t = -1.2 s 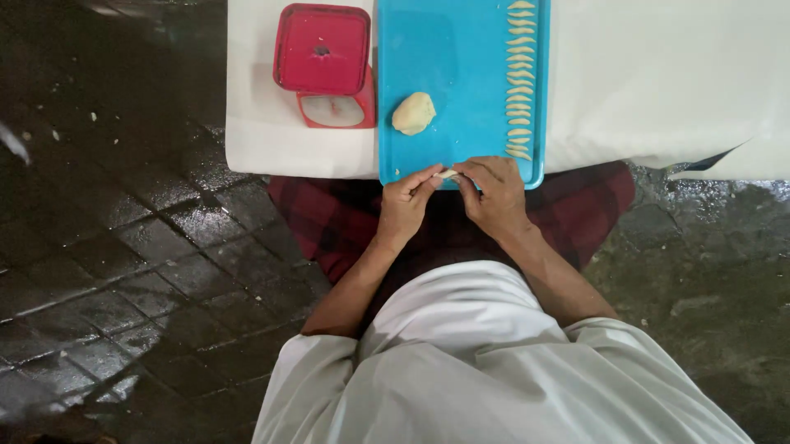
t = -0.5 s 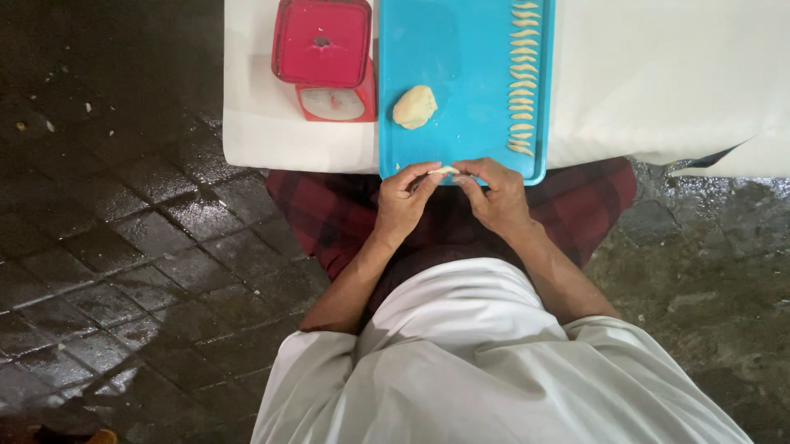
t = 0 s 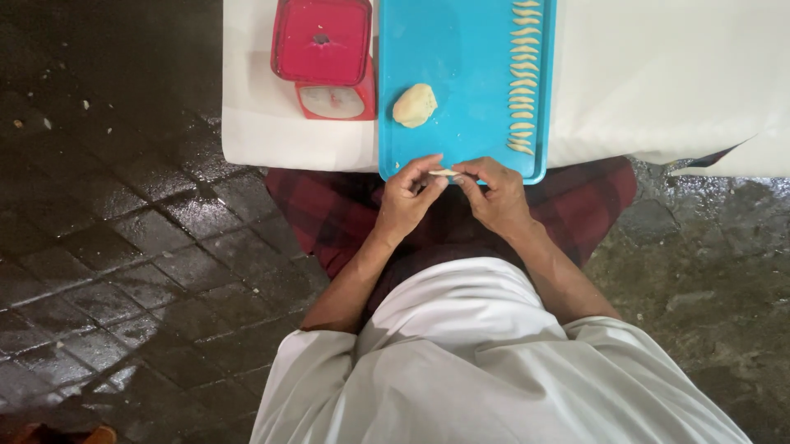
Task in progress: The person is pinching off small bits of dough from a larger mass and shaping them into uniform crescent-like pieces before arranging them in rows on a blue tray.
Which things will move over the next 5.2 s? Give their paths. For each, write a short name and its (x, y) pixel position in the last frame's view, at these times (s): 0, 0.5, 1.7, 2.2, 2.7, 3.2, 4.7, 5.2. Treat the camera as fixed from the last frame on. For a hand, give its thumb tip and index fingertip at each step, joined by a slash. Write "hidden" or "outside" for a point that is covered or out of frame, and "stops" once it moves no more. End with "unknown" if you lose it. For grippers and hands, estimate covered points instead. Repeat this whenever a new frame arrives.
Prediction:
crescent-shaped dough piece: (444, 173) (452, 172) (518, 155) (520, 152) (517, 155) (519, 155) hidden hidden
left hand: (443, 180)/(441, 162) (452, 179)/(450, 162) (444, 178)/(447, 167) (441, 175)/(445, 168) (437, 174)/(442, 167) (437, 173)/(442, 166) (422, 121)/(417, 88) (430, 128)/(423, 94)
right hand: (457, 176)/(455, 167) (464, 172)/(463, 166) (528, 163)/(535, 157) (547, 158)/(541, 153) (537, 166)/(523, 160) (543, 169)/(530, 158) (429, 96)/(429, 90) (469, 119)/(465, 109)

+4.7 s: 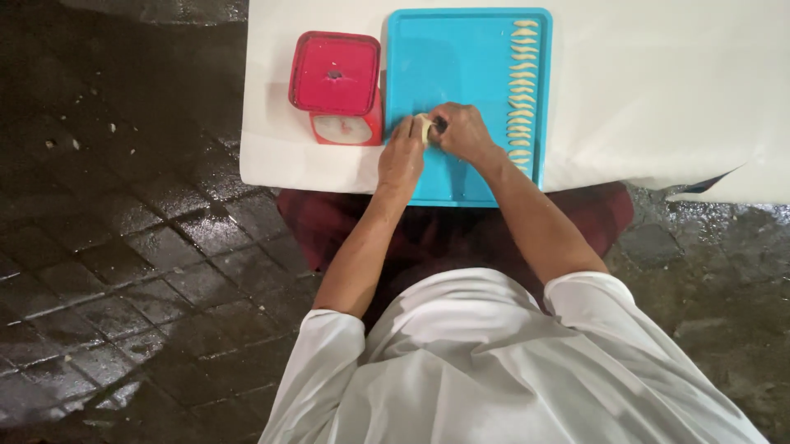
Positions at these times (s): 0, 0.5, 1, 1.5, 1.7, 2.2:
small bit of dough: hidden (465, 150) (436, 162) (335, 98) (340, 96) (345, 94)
left hand: (423, 150)/(418, 120) (430, 156)/(424, 125) (435, 164)/(435, 151) (331, 98)/(329, 92) (295, 97)/(293, 79) (350, 101)/(345, 101)
right hand: (429, 127)/(429, 122) (466, 149)/(462, 140) (442, 158)/(439, 155) (459, 161)/(456, 161) (474, 165)/(470, 166) (504, 164)/(500, 164)

